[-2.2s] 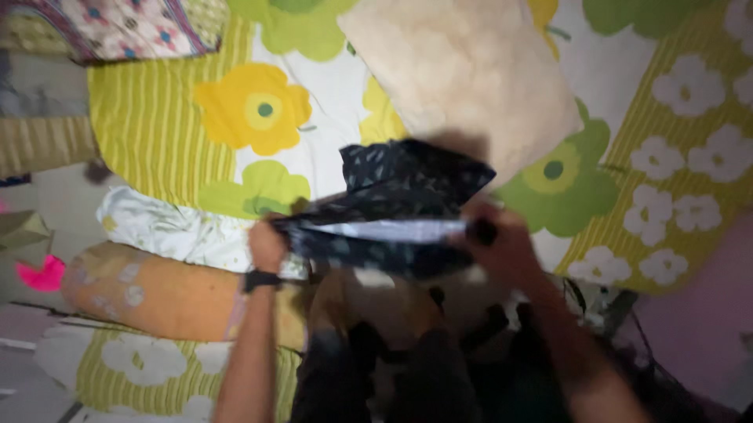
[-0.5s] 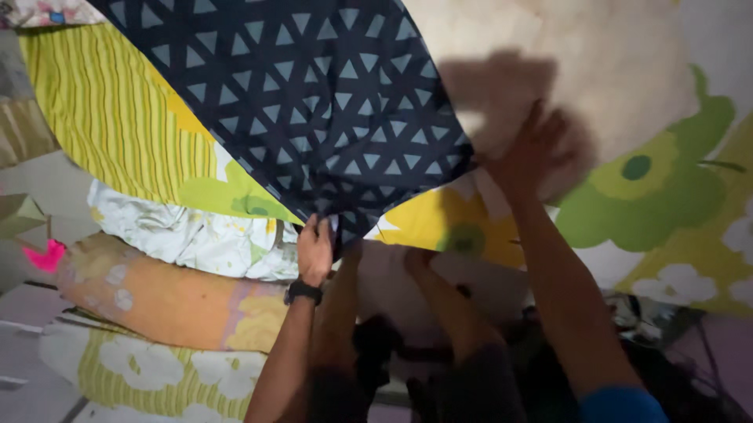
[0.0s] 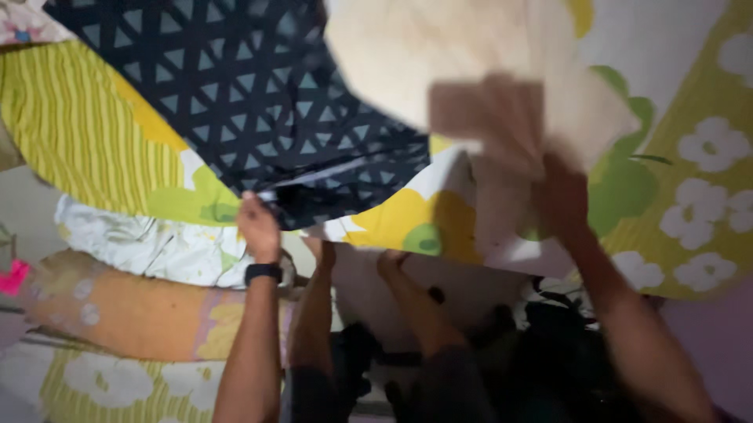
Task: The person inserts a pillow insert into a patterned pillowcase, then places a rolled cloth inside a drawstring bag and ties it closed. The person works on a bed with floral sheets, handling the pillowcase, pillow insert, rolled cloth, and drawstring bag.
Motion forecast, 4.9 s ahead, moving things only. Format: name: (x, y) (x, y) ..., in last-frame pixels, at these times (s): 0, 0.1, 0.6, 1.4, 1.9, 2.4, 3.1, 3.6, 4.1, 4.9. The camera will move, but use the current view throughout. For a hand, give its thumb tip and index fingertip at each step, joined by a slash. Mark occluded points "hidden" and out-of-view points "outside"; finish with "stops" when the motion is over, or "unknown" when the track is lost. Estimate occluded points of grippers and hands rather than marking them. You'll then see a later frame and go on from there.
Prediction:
navy triangle-patterned pillowcase: (241, 100) (222, 97) (254, 97) (254, 97) (254, 97) (252, 113) (260, 141) (343, 126) (291, 94) (323, 88)
cream pillow insert: (476, 88) (498, 115) (496, 121) (517, 118) (478, 134) (398, 213) (334, 267) (298, 351) (323, 198) (313, 301)
left hand: (254, 198)/(267, 214) (244, 197)/(252, 208) (415, 185)/(386, 175) (505, 224)/(494, 177) (413, 218)/(416, 212) (290, 170)/(281, 151) (282, 258)/(278, 247) (359, 287)/(357, 272) (299, 180)/(300, 136) (275, 224)/(300, 221)
right hand: (536, 188)/(539, 171) (533, 217)/(536, 199) (530, 112)/(551, 85) (496, 207)/(512, 180) (481, 166)/(496, 141) (441, 253)/(444, 229) (405, 231)/(415, 218) (425, 167)/(444, 160) (397, 124)/(406, 113) (492, 169)/(487, 148)

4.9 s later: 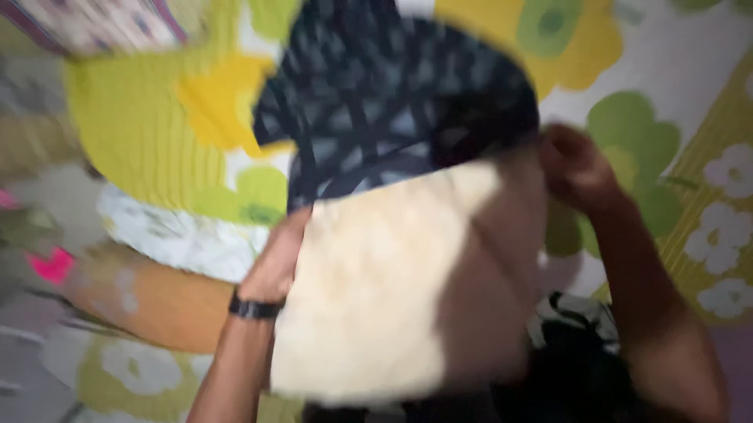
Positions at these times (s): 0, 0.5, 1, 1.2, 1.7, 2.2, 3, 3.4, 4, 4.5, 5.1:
navy triangle-patterned pillowcase: (394, 100) (361, 169) (340, 197) (334, 178) (309, 191) (305, 176) (434, 347) (448, 338) outside outside hidden
cream pillow insert: (406, 276) (381, 342) (371, 357) (367, 338) (357, 351) (348, 320) outside outside (532, 237) outside hidden
left hand: (331, 219)/(352, 218) (308, 285)/(336, 287) (305, 324)/(325, 321) (265, 310)/(273, 299) (274, 332)/(278, 322) (259, 292)/(264, 281) (271, 374)/(279, 347) (278, 312)/(275, 288) (283, 142)/(304, 109) (269, 191)/(291, 142) unknown
right hand: (527, 181)/(524, 161) (466, 252)/(469, 249) (427, 249)/(426, 242) (446, 268)/(444, 256) (408, 244)/(408, 223) (379, 246)/(378, 243) (579, 378)/(551, 346) (692, 359)/(631, 313) outside outside unknown

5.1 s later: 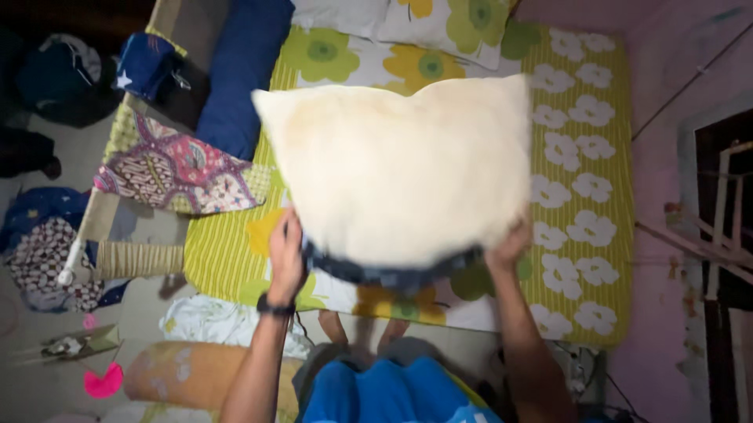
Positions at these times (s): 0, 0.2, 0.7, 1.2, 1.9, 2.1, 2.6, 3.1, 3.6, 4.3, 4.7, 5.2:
navy triangle-patterned pillowcase: (388, 274) (385, 274) (318, 218) (344, 231) (392, 233) (392, 245) (378, 170) (367, 197) (363, 196) (376, 222) (371, 209) (367, 228)
cream pillow insert: (400, 170) (411, 196) (401, 233) (391, 244) (410, 242) (411, 229) (415, 178) hidden hidden hidden hidden hidden
left hand: (293, 216)/(298, 200) (297, 229)/(312, 243) (307, 232)/(304, 218) (301, 246)/(309, 230) (287, 256)/(293, 239) (297, 232)/(306, 224) (255, 167)/(270, 145) (333, 288)/(334, 274) (366, 218)/(374, 201) (363, 236)/(332, 220) (335, 229)/(328, 222) (340, 234)/(320, 228)
right hand: (495, 211)/(510, 192) (477, 213)/(471, 205) (488, 204)/(475, 197) (487, 210)/(477, 206) (487, 212)/(488, 213) (473, 223)/(479, 214) (502, 166)/(501, 158) (423, 278)/(421, 270) (379, 247)/(380, 228) (397, 235)/(420, 220) (405, 230)/(419, 215) (404, 240)/(414, 230)

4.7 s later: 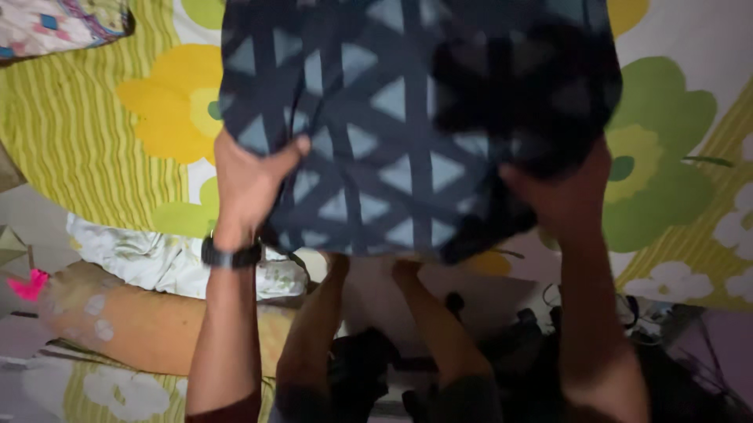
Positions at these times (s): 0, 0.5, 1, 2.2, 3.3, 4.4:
navy triangle-patterned pillowcase: (412, 118) (394, 127) (371, 26) (341, 111) hidden hidden
left hand: (305, 155)/(287, 126) (329, 131)/(283, 111) (338, 157)/(333, 115) (196, 121)/(174, 127) unknown
right hand: (502, 172)/(548, 121) (474, 145)/(499, 120) (551, 70)/(546, 55) (509, 149)/(553, 123) unknown

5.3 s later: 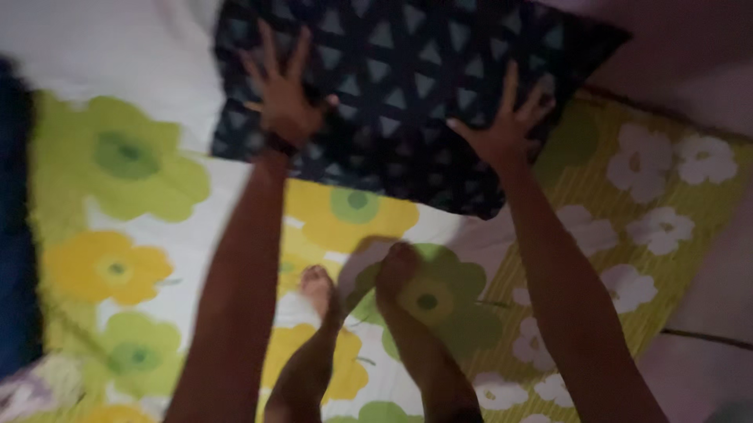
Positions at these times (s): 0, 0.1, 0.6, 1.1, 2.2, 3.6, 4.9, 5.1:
left hand: (329, 107)/(304, 46) (320, 141)/(303, 98) outside outside outside outside outside outside
right hand: (448, 134)/(509, 74) (443, 154)/(506, 98) outside/(320, 363) outside outside outside outside outside

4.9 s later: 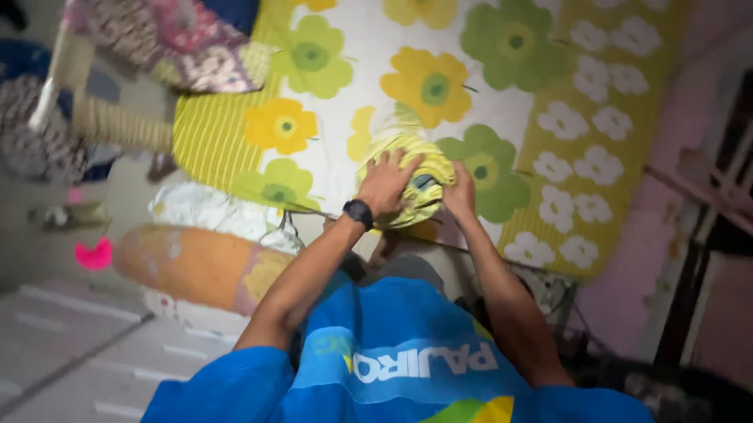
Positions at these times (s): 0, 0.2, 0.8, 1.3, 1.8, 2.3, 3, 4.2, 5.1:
yellow-green floral drawstring bolster cover: (402, 170) (401, 174) (411, 166) (402, 137) (413, 167) (421, 163) (410, 168) (405, 138) (393, 143)
blue rolled bolster insert: (424, 182) (415, 188) hidden hidden hidden hidden (417, 155) (425, 134) (399, 151)
left hand: (406, 203)/(419, 158) (388, 197)/(402, 166) (407, 177)/(419, 159) (440, 142)/(426, 111) (382, 103)/(389, 86) (388, 101)/(391, 91) (396, 97)/(394, 86) (384, 172)/(392, 134) (402, 161)/(412, 136)
right hand: (445, 183)/(445, 165) (440, 186)/(444, 168) (445, 174)/(450, 163) (442, 123)/(443, 113) (478, 152)/(483, 137) (509, 162)/(505, 147) (476, 177)/(483, 161) (441, 147)/(434, 134) (431, 151)/(438, 138)

